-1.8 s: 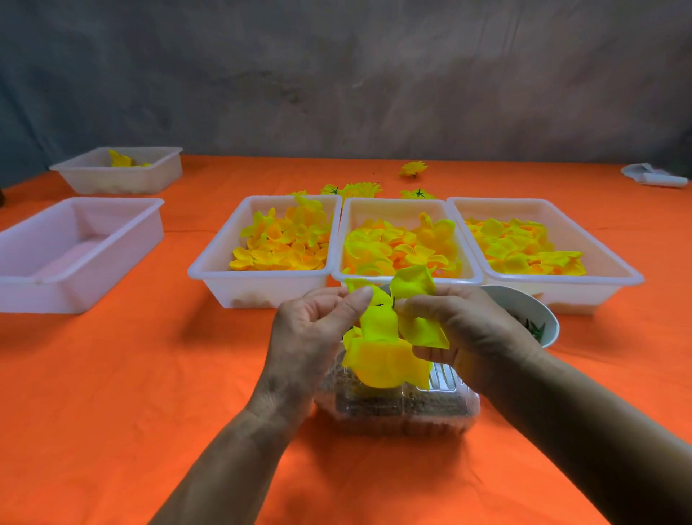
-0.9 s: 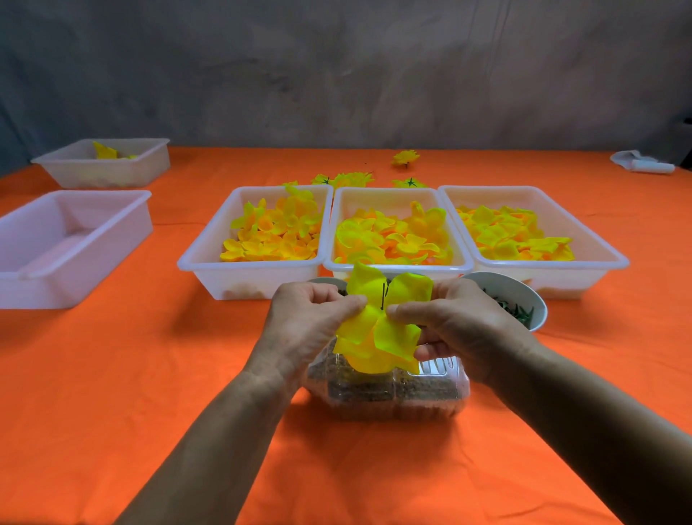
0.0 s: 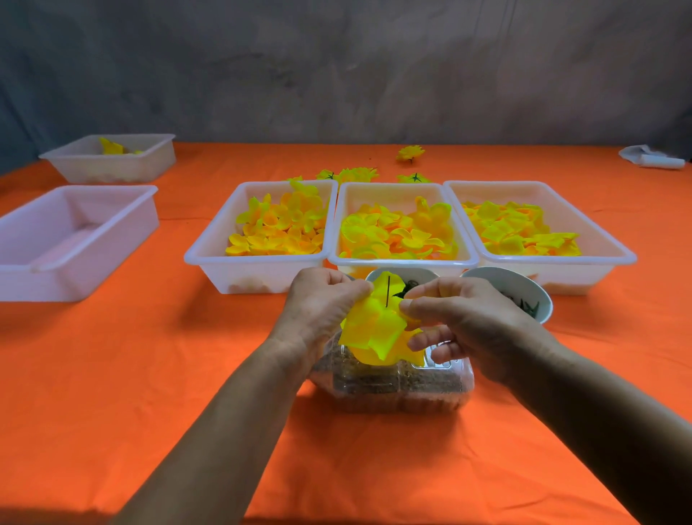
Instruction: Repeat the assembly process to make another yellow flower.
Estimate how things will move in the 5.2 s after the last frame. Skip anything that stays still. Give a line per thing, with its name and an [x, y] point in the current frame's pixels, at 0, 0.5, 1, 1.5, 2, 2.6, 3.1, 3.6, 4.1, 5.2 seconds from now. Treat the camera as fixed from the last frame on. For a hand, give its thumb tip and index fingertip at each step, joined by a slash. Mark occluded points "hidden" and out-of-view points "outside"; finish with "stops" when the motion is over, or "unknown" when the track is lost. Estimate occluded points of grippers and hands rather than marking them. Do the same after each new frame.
yellow fabric petal layer: [384, 312] [384, 312] [385, 317] [384, 325] [384, 326] [384, 327] [386, 328] [386, 329] [387, 329] [388, 323]
left hand: [368, 282]/[360, 298] [377, 286]/[372, 292] [379, 305]/[372, 307] [378, 314]/[367, 315] [377, 316]/[360, 315] [369, 315]/[368, 330] [371, 319]/[381, 301] [398, 319]/[388, 314] [395, 324]/[394, 316] [400, 325]/[393, 325]
right hand: [393, 306]/[399, 301] [398, 309]/[398, 307] [399, 312]/[394, 304] [390, 318]/[393, 317] [386, 321]/[390, 314] [377, 327]/[378, 313] [380, 325]/[378, 306] [384, 325]/[379, 300] [408, 309]/[406, 297] [509, 206]/[512, 207]

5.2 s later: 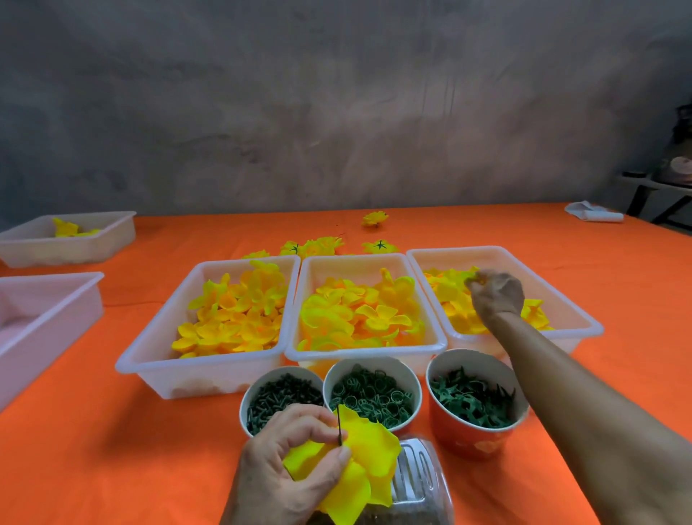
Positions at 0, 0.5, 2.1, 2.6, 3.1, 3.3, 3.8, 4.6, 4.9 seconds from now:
yellow fabric petal layer: [467, 281] [472, 280] [403, 302] [354, 332] [340, 335] [342, 331] [337, 319] [352, 317] [350, 315]
left hand: [357, 461]/[347, 461] [354, 458]/[347, 457] [313, 412]/[335, 405] [346, 321]/[333, 305] [332, 320]/[304, 340] [323, 324]/[319, 331] [322, 322]/[319, 326] [317, 315]/[314, 304] [320, 331]/[309, 319]
right hand: [470, 279]/[474, 279] [487, 276]/[487, 283] [409, 288]/[412, 297] [368, 326]/[365, 323] [366, 322]/[375, 331] [368, 317]/[380, 324] [342, 338]/[338, 306] [356, 338]/[348, 323] [349, 341]/[352, 329]

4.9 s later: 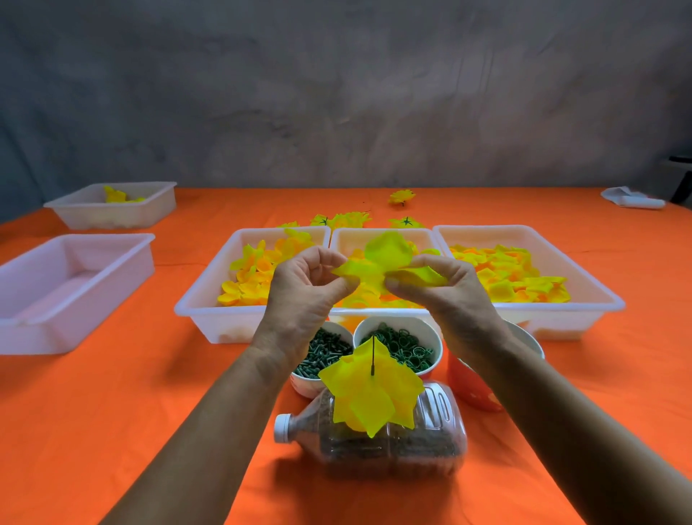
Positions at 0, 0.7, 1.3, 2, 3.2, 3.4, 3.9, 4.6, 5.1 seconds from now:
yellow fabric petal layer: [386, 266] [373, 299] [378, 299] [382, 310] [375, 331] [376, 330] [376, 332] [376, 339] [377, 340]
left hand: [358, 280]/[351, 267] [348, 301]/[353, 297] [341, 305]/[336, 315] [336, 308]/[339, 326] [352, 331]/[357, 331] [355, 327]/[361, 326] [358, 331]/[362, 332] [359, 337]/[361, 340] [360, 334]/[361, 339]
right hand: [384, 288]/[388, 277] [392, 295]/[389, 294] [384, 308]/[385, 275] [393, 290]/[372, 285] [368, 330]/[365, 304] [374, 327]/[367, 299] [376, 342]/[366, 308] [378, 348]/[365, 316] [372, 340]/[363, 324]

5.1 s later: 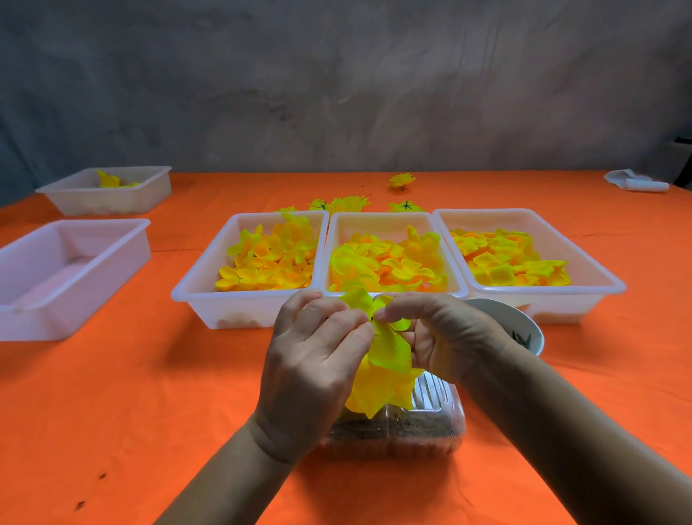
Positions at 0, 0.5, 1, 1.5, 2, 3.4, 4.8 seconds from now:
yellow fabric petal layer: [376, 324] [375, 342] [374, 352] [374, 355] [373, 361] [372, 365] [379, 365]
left hand: [358, 317]/[360, 322] [357, 335]/[360, 336] [347, 350]/[354, 352] [348, 348]/[351, 359] [348, 354]/[350, 364] [376, 369]/[369, 356] [379, 364]/[381, 360]
right hand: [370, 324]/[361, 308] [370, 341]/[370, 303] [367, 345]/[373, 299] [367, 350]/[370, 306] [372, 355]/[372, 318] [370, 366]/[365, 355] [474, 322]/[479, 319]

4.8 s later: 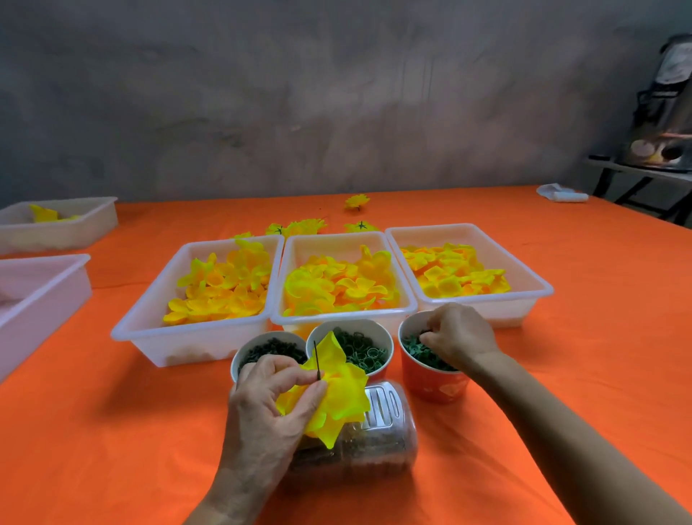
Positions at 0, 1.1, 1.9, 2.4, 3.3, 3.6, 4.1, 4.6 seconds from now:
green plastic star-shaped calyx: hidden [419, 326] [423, 311] [412, 318] [407, 316] [381, 312] [336, 328] [317, 340]
left hand: [327, 385]/[328, 382] [328, 384]/[328, 382] [329, 384]/[325, 364] [328, 384]/[323, 359] [329, 383]/[325, 361] [328, 383]/[321, 357] [329, 383]/[322, 358] [326, 378]/[322, 365]
right hand: [424, 334]/[429, 330] [427, 328]/[430, 331] [418, 302]/[428, 311] [412, 312]/[421, 316] [411, 312]/[410, 310] [383, 312]/[382, 307] [340, 329]/[342, 330] [315, 340]/[306, 333]

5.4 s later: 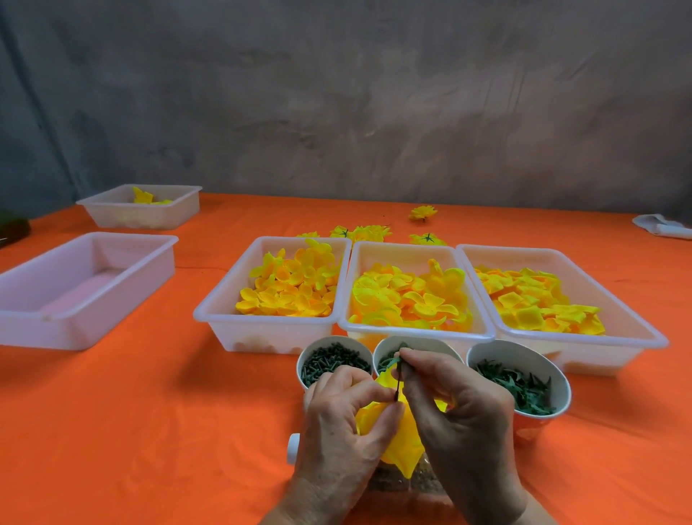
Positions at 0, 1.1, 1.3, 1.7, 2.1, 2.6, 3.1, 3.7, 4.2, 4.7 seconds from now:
green plastic star-shaped calyx: [401, 362] [415, 350] [414, 351] [414, 351] [411, 358] [409, 360] [408, 362] [408, 354] [403, 361] [398, 367]
left hand: [408, 402]/[403, 396] [412, 406]/[402, 381] [412, 407]/[402, 374] [412, 405]/[402, 374] [410, 410]/[402, 381] [413, 413]/[404, 385] [408, 411]/[400, 386] [411, 406]/[401, 373] [409, 402]/[405, 397] [407, 399]/[403, 398]
right hand: [402, 367]/[397, 352] [416, 355]/[413, 363] [413, 355]/[412, 363] [416, 378]/[417, 413] [414, 370]/[412, 374] [408, 367]/[404, 362] [407, 368]/[404, 357] [412, 361]/[403, 361] [402, 367]/[394, 366] [392, 366]/[393, 358]

